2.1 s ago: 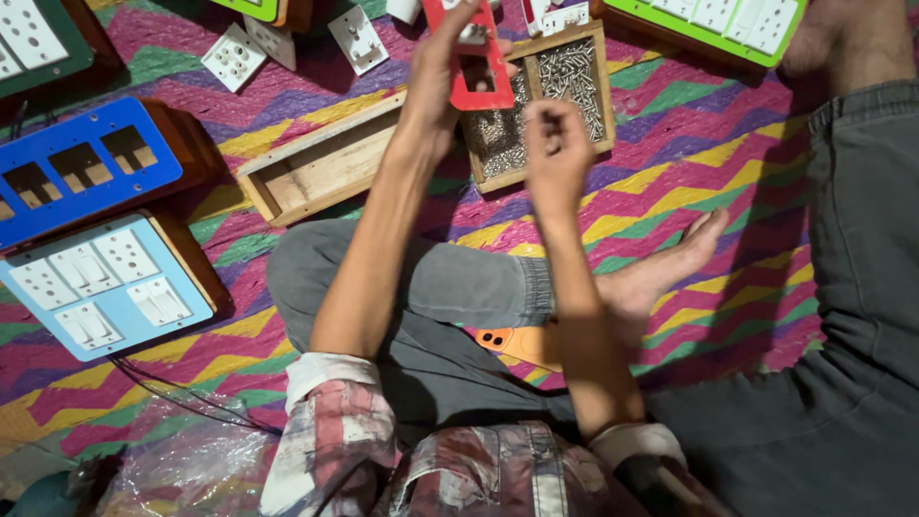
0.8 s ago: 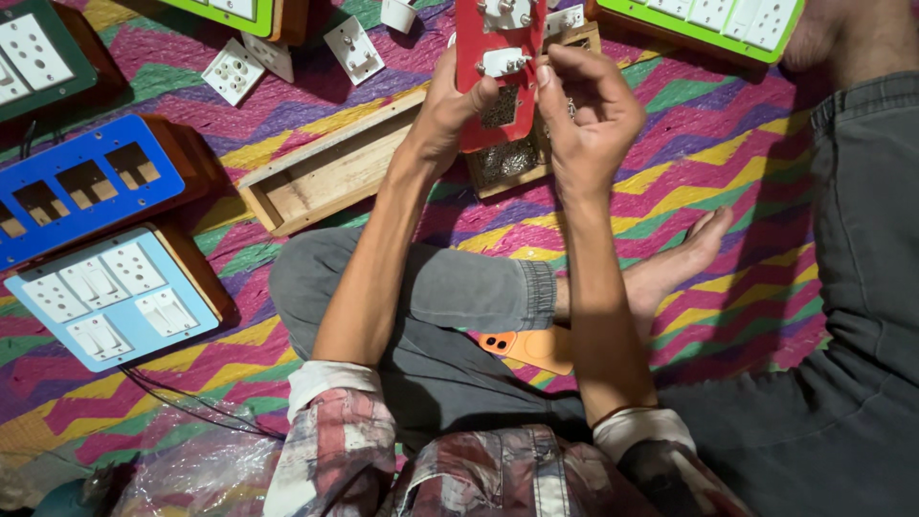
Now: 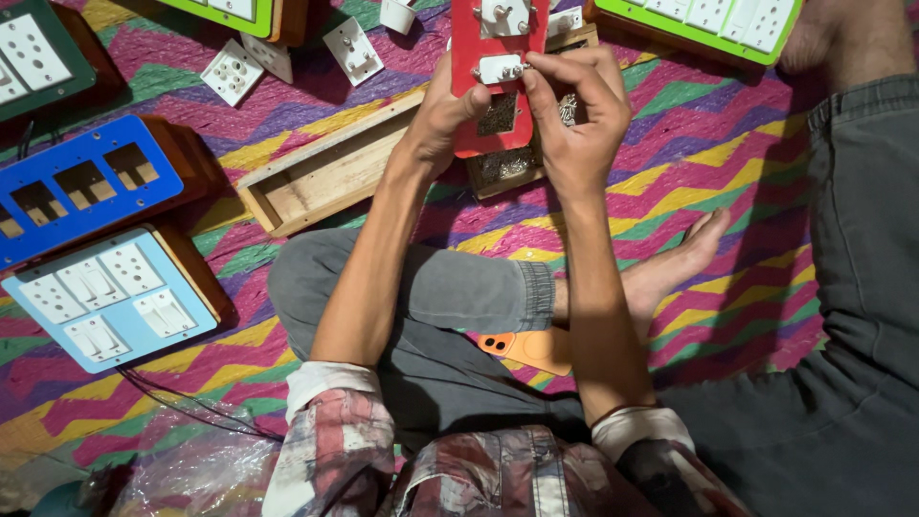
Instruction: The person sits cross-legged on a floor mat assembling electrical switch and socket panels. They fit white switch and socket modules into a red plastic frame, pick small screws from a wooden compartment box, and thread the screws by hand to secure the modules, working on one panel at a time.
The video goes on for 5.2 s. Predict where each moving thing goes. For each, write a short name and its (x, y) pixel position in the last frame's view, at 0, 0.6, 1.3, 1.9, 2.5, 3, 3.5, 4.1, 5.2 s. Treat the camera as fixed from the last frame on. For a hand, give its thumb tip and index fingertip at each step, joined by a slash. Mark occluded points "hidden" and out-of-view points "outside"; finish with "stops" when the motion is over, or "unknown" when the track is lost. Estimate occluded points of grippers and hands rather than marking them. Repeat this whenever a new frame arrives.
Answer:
red plastic switch panel frame: (497, 69) (488, 68) (482, 65) (483, 66) (485, 65) (484, 63) (485, 65) (482, 64) (537, 35)
left hand: (486, 100)/(508, 41) (465, 97)/(510, 41) (451, 93)/(505, 38) (454, 95)/(507, 39) (458, 95)/(507, 38) (460, 91)/(502, 29) (461, 99)/(511, 40) (457, 99)/(511, 44) (534, 102)/(499, 51)
right hand: (524, 74)/(534, 57) (507, 93)/(534, 66) (506, 94)/(530, 54) (503, 92)/(527, 57) (507, 91)/(531, 58) (506, 90)/(526, 77) (502, 91)/(531, 44) (503, 89)/(529, 52) (546, 92)/(558, 64)

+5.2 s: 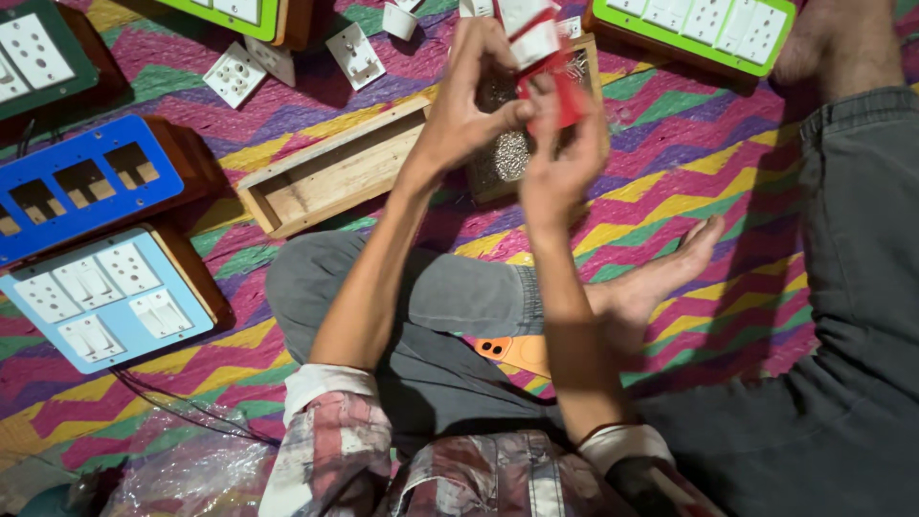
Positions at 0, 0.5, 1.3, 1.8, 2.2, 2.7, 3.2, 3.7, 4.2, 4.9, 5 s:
red plastic switch panel frame: (537, 46) (445, 40) (355, 88) (367, 76) (399, 65) (394, 50) (372, 36) (377, 35) (388, 39) (430, 66) (432, 66)
white socket module: hidden hidden hidden outside (534, 24) (516, 34) (502, 17) (504, 30) (517, 41) (540, 70) (540, 71)
small metal screw: hidden hidden hidden hidden hidden hidden hidden hidden (580, 67) (561, 50) (559, 52)
left hand: (534, 111)/(500, 61) (557, 112)/(556, 80) (481, 15)/(494, 9) (494, 33)/(514, 17) (525, 72)/(538, 79) (519, 81)/(525, 72) (506, 54)/(505, 34) (508, 62)/(505, 42) (520, 74)/(518, 54) (540, 103)/(553, 91) (540, 106)/(554, 92)
right hand: (546, 101)/(557, 74) (596, 97)/(569, 88) (399, 27)/outside outside (542, 29)/outside (525, 29)/outside (563, 95)/(569, 68) (557, 105)/(565, 103) (592, 58)/(599, 48) (563, 52)/(576, 49) (559, 52)/(572, 49)

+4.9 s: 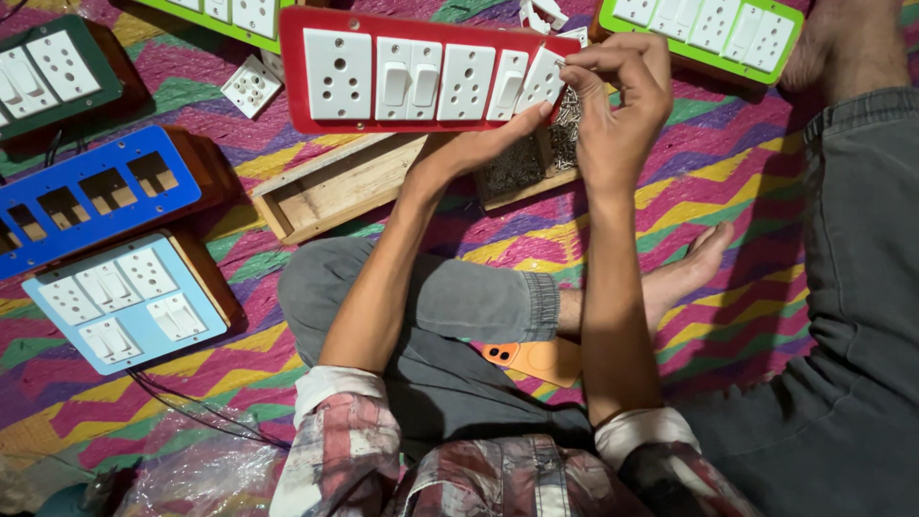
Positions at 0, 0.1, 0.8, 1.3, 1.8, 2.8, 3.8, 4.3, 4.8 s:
red plastic switch panel frame: (435, 79) (437, 80) (441, 89) (445, 79) (458, 62) (518, 163) (453, 102) (461, 101) (498, 126)
white socket module: (541, 82) (541, 83) (546, 89) (548, 97) (555, 93) (593, 150) (452, 8) (471, 3) (529, 40)
left hand: (541, 114)/(555, 101) (541, 116)/(556, 102) (541, 122)/(563, 110) (546, 133)/(560, 123) (551, 136)/(561, 113) (558, 196)/(593, 119) (406, 15)/(458, 5) (422, 17)/(486, 9) (486, 52)/(545, 62)
right hand: (562, 65)/(574, 62) (558, 65)/(571, 62) (558, 65)/(587, 58) (558, 67)/(603, 70) (586, 70)/(619, 59) (620, 105)/(639, 105) (500, 155)/(501, 144) (510, 145)/(516, 138) (583, 77)/(592, 72)

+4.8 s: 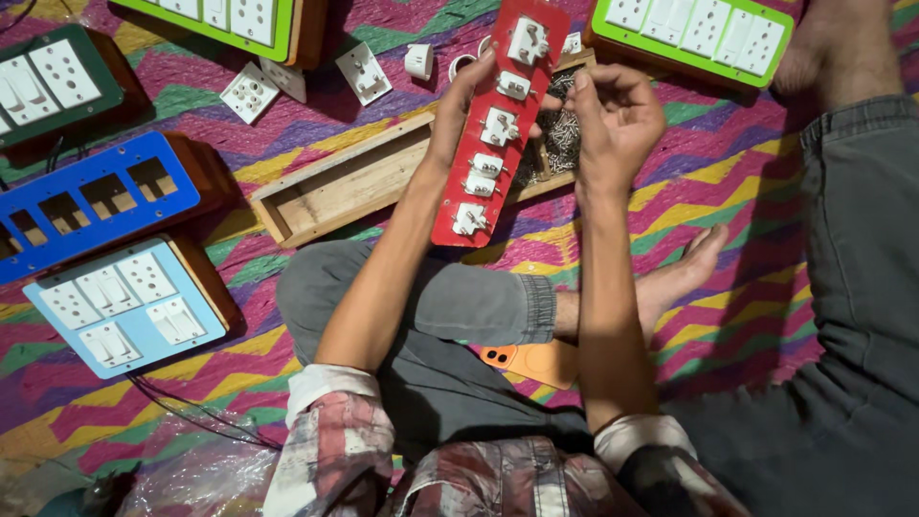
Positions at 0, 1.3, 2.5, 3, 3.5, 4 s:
right hand: (581, 77)/(591, 72) (549, 77)/(561, 71) (544, 88)/(563, 66) (538, 86)/(554, 61) (538, 85)/(558, 50) (542, 88)/(561, 65)

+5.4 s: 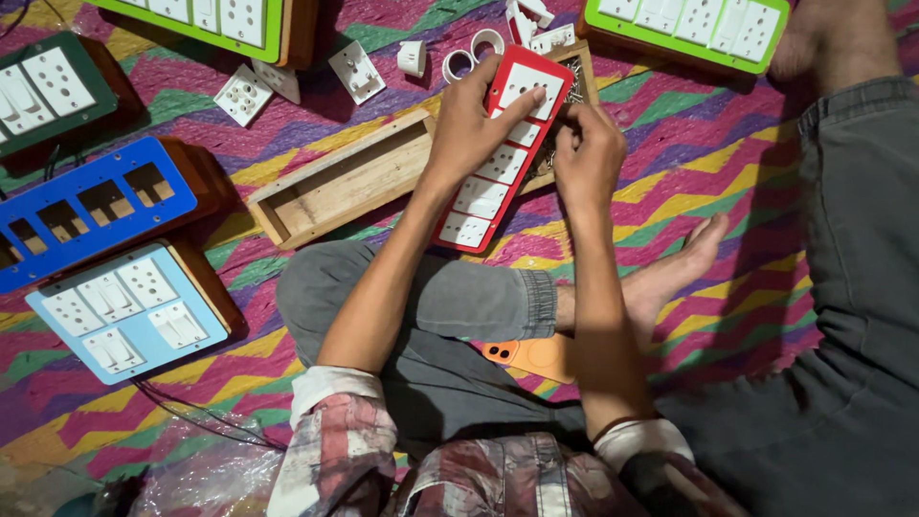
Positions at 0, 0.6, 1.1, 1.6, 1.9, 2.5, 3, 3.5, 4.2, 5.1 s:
red plastic switch panel frame: (503, 151) (504, 153) (506, 152) (500, 152) (498, 151) (547, 172) (564, 206) (524, 66) (476, 50) (475, 51)
white socket module: (530, 92) (530, 97) (536, 94) (527, 90) (519, 88) (572, 95) (567, 122) (537, 119) (519, 101) (512, 88)
left hand: (540, 95)/(522, 67) (541, 102)/(521, 70) (544, 102)/(523, 71) (539, 102)/(503, 54) (542, 101)/(497, 27) (536, 143)/(578, 100) (554, 173)/(582, 121) (556, 128)/(554, 119) (520, 82)/(516, 66) (517, 65)/(514, 52)
right hand: (569, 126)/(569, 113) (572, 107)/(601, 97) (558, 104)/(581, 102) (549, 119)/(542, 108) (546, 122)/(549, 109) (600, 116)/(597, 107) (598, 131)/(588, 127) (578, 113)/(565, 123) (535, 150)/(541, 136) (497, 170)/(508, 168)

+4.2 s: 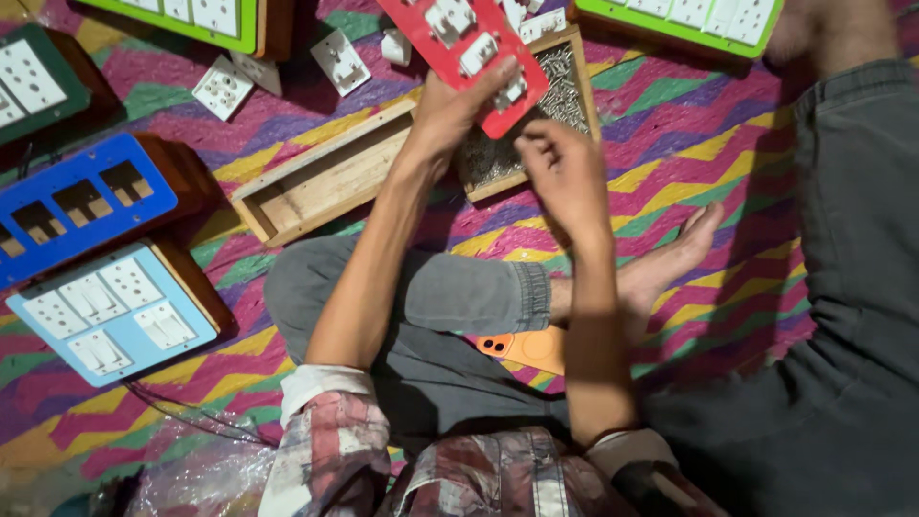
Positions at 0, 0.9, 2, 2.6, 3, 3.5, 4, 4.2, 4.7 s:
red plastic switch panel frame: (462, 36) (461, 37) (491, 67) (494, 67) (495, 67) (492, 71) stops
white socket module: (508, 89) (501, 76) (512, 115) stops
left hand: (508, 69)/(505, 52) (504, 51)/(502, 38) (522, 89)/(524, 79) (522, 90)/(527, 78) (526, 90)/(528, 77) (522, 89)/(526, 70) (517, 85)/(518, 60) (519, 86)/(520, 63) (519, 87)/(521, 72)
right hand: (526, 139)/(531, 124) (488, 160)/(498, 158) (538, 109)/(538, 90) (538, 110)/(538, 97) (538, 111)/(538, 97) (539, 123)/(539, 104) (532, 120)/(549, 105) (531, 125)/(546, 93) (530, 123)/(549, 100)

